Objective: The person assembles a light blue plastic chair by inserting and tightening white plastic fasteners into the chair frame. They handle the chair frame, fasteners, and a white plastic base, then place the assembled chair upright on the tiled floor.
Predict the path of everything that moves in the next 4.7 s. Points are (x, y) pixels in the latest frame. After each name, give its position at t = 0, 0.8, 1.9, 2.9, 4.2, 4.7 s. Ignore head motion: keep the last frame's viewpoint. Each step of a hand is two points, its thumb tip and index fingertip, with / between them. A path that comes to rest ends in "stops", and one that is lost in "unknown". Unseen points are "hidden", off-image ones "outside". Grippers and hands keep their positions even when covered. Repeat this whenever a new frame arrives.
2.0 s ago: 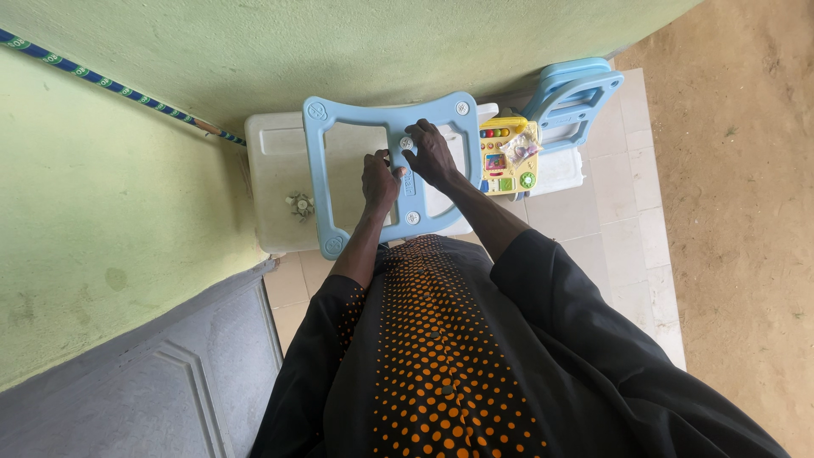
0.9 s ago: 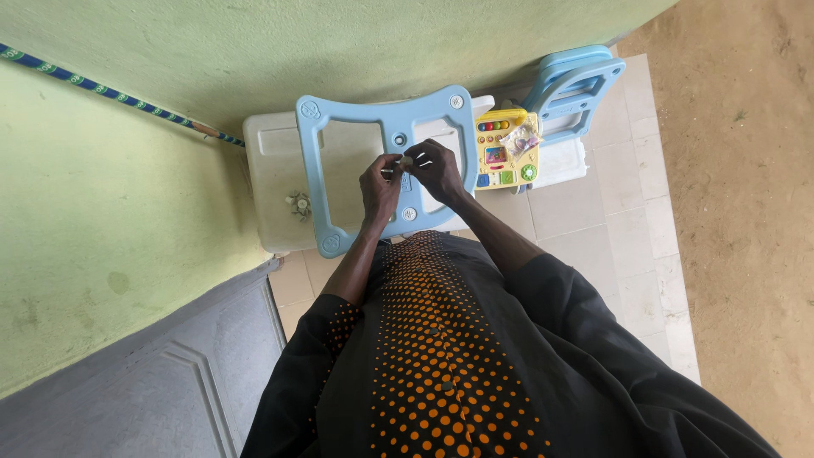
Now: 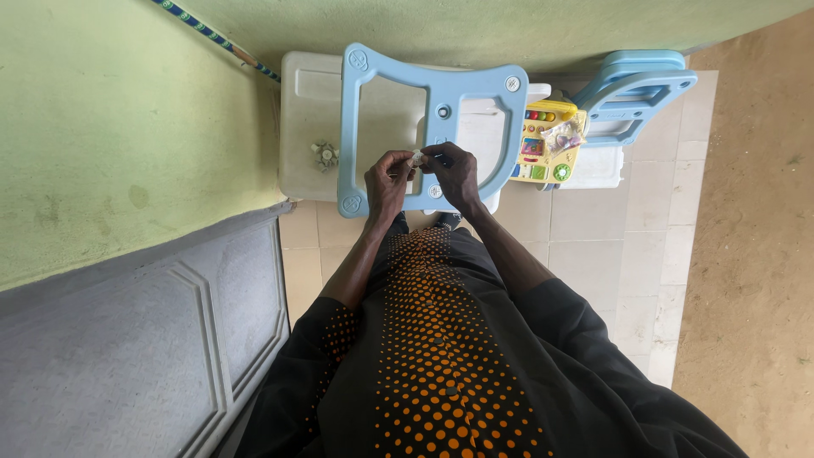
white plastic screw fastener: (417, 159) (387, 169) (292, 155) (305, 152) stops
left hand: (411, 160)/(412, 155) (387, 170)/(384, 165) (284, 153)/(285, 152) (306, 156)/(301, 153) (348, 145)/(349, 138) (425, 174)/(420, 157)
right hand: (425, 158)/(425, 151) (394, 169)/(395, 162) (296, 151)/(298, 151) (313, 150)/(309, 147) (399, 150)/(396, 142) (454, 178)/(454, 168)

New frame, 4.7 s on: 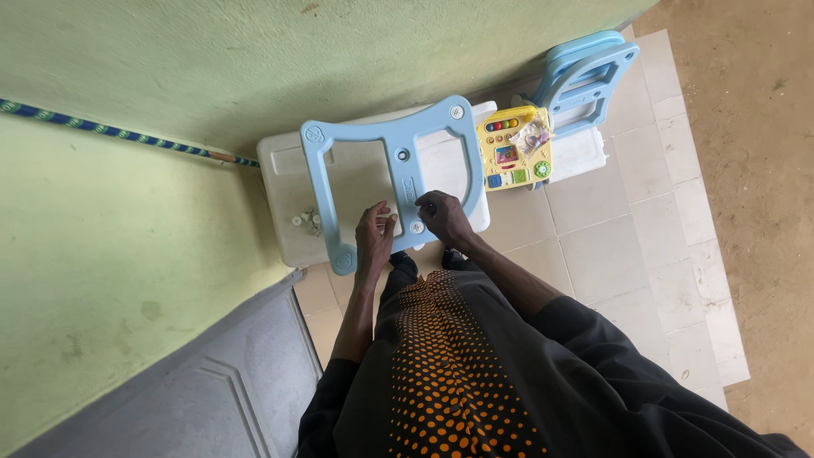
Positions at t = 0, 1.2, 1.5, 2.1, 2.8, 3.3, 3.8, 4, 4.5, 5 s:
left hand: (394, 216)/(386, 201) (412, 216)/(402, 211) stops
right hand: (421, 211)/(419, 203) (421, 233)/(420, 229) (423, 232)/(421, 229) (418, 238)/(415, 229) (420, 237)/(421, 232) (424, 237)/(417, 227) (419, 235)/(424, 230) (424, 231)/(419, 226) (417, 235)/(423, 227) (425, 234)/(420, 226)

